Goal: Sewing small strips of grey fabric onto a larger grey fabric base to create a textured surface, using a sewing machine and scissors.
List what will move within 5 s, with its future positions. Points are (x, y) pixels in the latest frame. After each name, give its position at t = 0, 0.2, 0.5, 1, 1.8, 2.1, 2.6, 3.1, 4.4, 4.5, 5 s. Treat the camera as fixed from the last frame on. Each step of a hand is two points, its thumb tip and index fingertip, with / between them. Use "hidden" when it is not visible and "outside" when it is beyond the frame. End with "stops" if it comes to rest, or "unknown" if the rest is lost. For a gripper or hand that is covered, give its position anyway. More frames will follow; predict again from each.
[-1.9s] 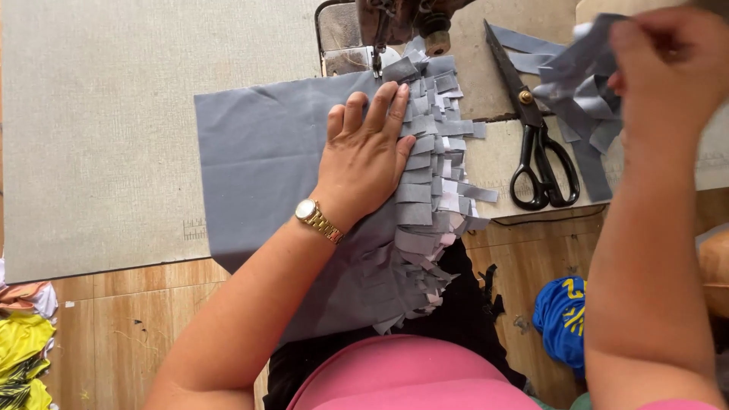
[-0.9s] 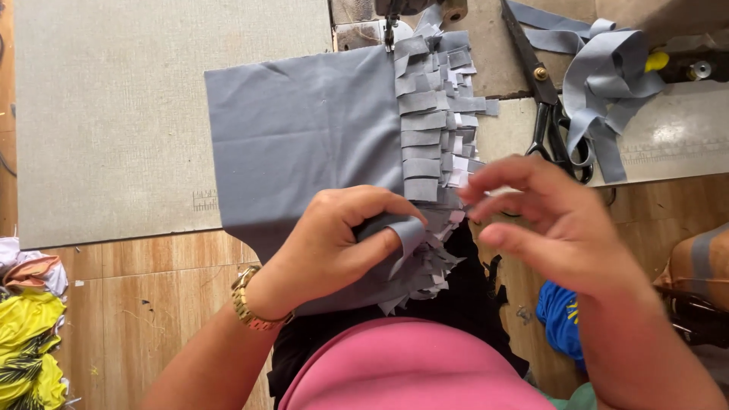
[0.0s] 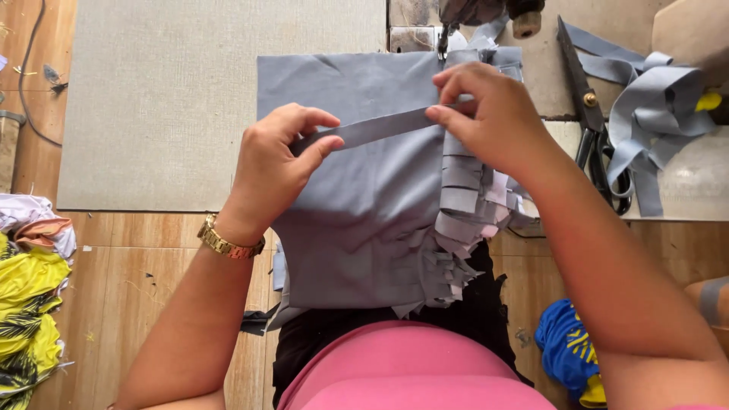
grey fabric base with sewn fringe: (385, 182) (385, 182) (385, 171) (384, 173) (388, 177) (388, 178) (392, 176) (386, 168) (392, 174) stops
single grey fabric strip: (370, 129) (377, 115) (369, 110) (368, 112) (364, 112) (362, 110) (387, 110) (435, 105) (438, 71) stops
left hand: (342, 140)/(335, 129) (340, 120)/(340, 117) (396, 143)/(394, 75) (394, 145)/(387, 82) (348, 90)/(349, 68) (289, 73)/(247, 21) (350, 121)/(377, 96) (427, 122)/(415, 93) (427, 64)/(436, 71) (427, 63)/(437, 71) (420, 60)/(437, 63)
right hand: (432, 111)/(445, 115) (450, 106)/(461, 109) (442, 118)/(446, 116) (450, 121)/(466, 84) (444, 108)/(455, 78) (447, 107)/(457, 81) (462, 92)/(459, 80) (465, 85)/(458, 79) (464, 67)/(478, 78) (465, 65)/(475, 70) (465, 63)/(458, 67)

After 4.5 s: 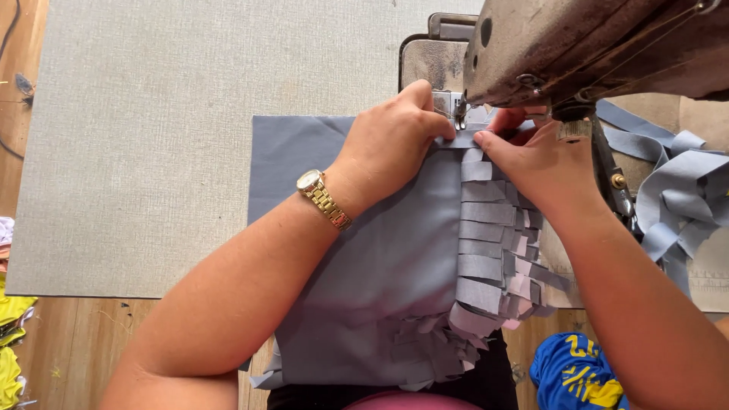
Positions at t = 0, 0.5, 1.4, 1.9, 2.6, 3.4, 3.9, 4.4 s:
single grey fabric strip: (451, 140) (447, 138) (449, 131) (448, 134) (360, 153) (360, 151) (357, 152) (353, 146)
left hand: (440, 134)/(451, 141) (432, 129)/(451, 133) (431, 121)/(447, 131) (430, 140)/(423, 146) (434, 183)/(456, 149) (432, 186)/(455, 144) (433, 187)/(453, 144) (430, 181)/(451, 139)
right hand: (480, 135)/(492, 142) (481, 133)/(472, 134) (489, 124)/(499, 119) (492, 184)/(492, 165) (468, 207)/(473, 167) (467, 204)/(476, 160) (470, 201)/(481, 159) (469, 195)/(479, 156)

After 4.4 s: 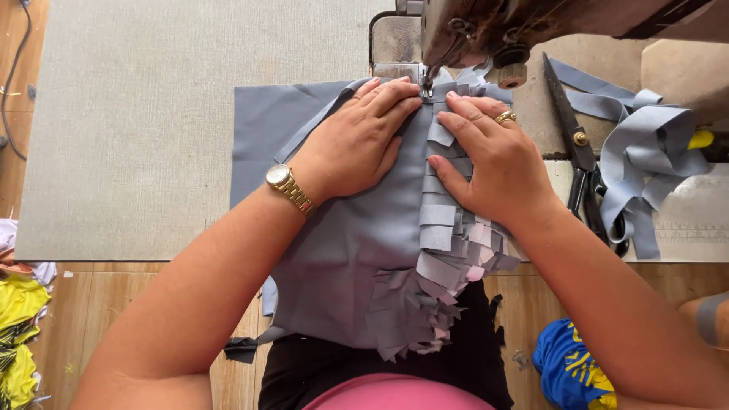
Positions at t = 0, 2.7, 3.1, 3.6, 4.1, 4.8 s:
single grey fabric strip: (325, 113) (327, 106) (328, 108) (327, 104) (345, 84) (416, 85)
left hand: (399, 145)/(417, 103) (401, 127)/(415, 84) (400, 127)/(414, 85) (400, 127)/(415, 86) (404, 107)/(412, 94) (418, 58)/(410, 53)
right hand: (434, 154)/(440, 116) (706, 179)/(704, 209) (706, 180)/(707, 228) unknown

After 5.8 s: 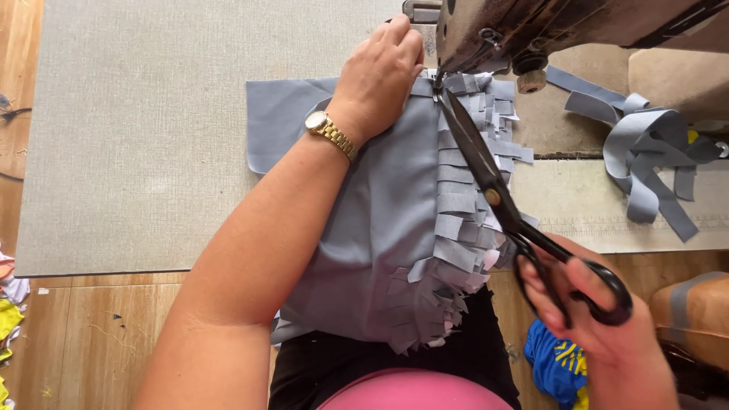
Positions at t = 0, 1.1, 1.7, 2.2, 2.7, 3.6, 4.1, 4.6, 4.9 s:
single grey fabric strip: (419, 88) (353, 81) (397, 77) (389, 86) (382, 84) (319, 138) (314, 188) (319, 196) (318, 199)
large black scissors: (503, 212) (602, 193) (479, 210) (458, 179) (451, 165) (598, 167) stops
left hand: (421, 64)/(414, 52) outside/(296, 4) (371, 61)/(379, 66) (366, 83)/(373, 88) (361, 83)/(369, 90) (313, 179)/(319, 153) (301, 212)/(312, 196) (306, 220)/(317, 205) (307, 218)/(315, 206)
right hand: (572, 263)/(525, 255) (591, 234)/(616, 239) (542, 247)/(495, 269) (490, 208)/(479, 234) (497, 186)/(476, 216) (590, 232)/(614, 209) (345, 263)/(368, 191) (380, 220)/(382, 154) (439, 170)/(470, 111)

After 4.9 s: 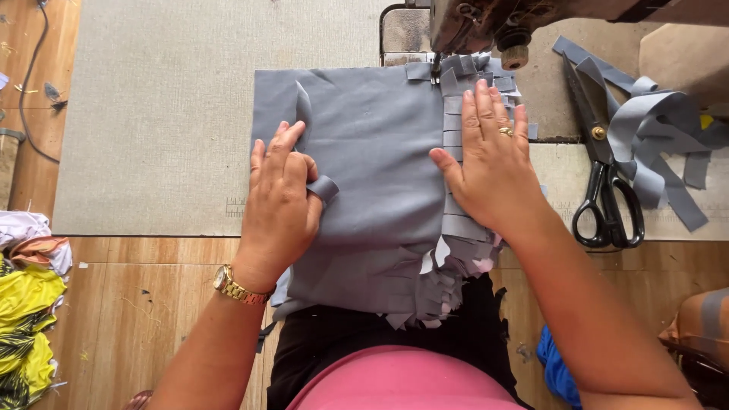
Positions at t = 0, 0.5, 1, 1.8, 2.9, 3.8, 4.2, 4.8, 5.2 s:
single grey fabric strip: (316, 177) (347, 178) (375, 119) (424, 89) (433, 93) (428, 93) (430, 91) stops
left hand: (304, 194)/(312, 182) (355, 174)/(349, 170) (357, 124)/(361, 121) (410, 79)/(401, 89) (422, 96)/(417, 100) (407, 90)/(421, 92) (404, 89)/(426, 91) (414, 95)/(431, 91) (411, 91)/(432, 86)
right hand: (432, 151)/(465, 94) (364, 168)/(363, 162) (386, 125)/(391, 127) (454, 89)/(466, 92) (439, 104)/(447, 102) (455, 87)/(468, 101) (459, 84)/(470, 100) (463, 89)/(448, 89) (463, 83)/(449, 85)

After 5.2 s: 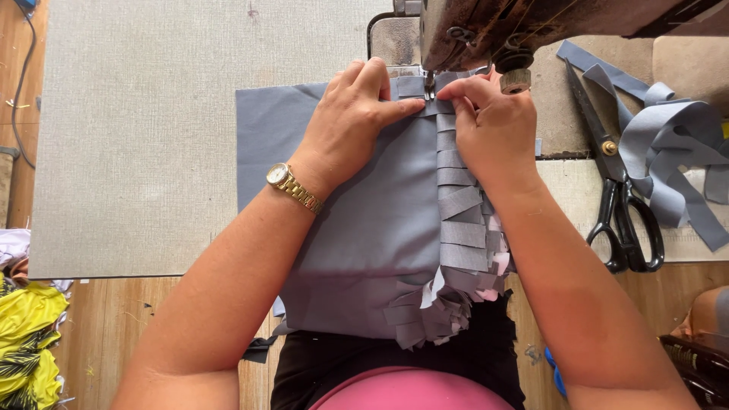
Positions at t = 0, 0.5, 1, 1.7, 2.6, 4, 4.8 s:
left hand: (402, 110)/(425, 103) (400, 107)/(424, 106) (428, 177)/(423, 110) (420, 176)/(426, 111) stops
right hand: (459, 96)/(444, 100) (458, 96)/(464, 86) (464, 120)/(459, 109) (443, 164)/(440, 120) (439, 164)/(448, 136) (441, 160)/(450, 135) (439, 159)/(448, 114)

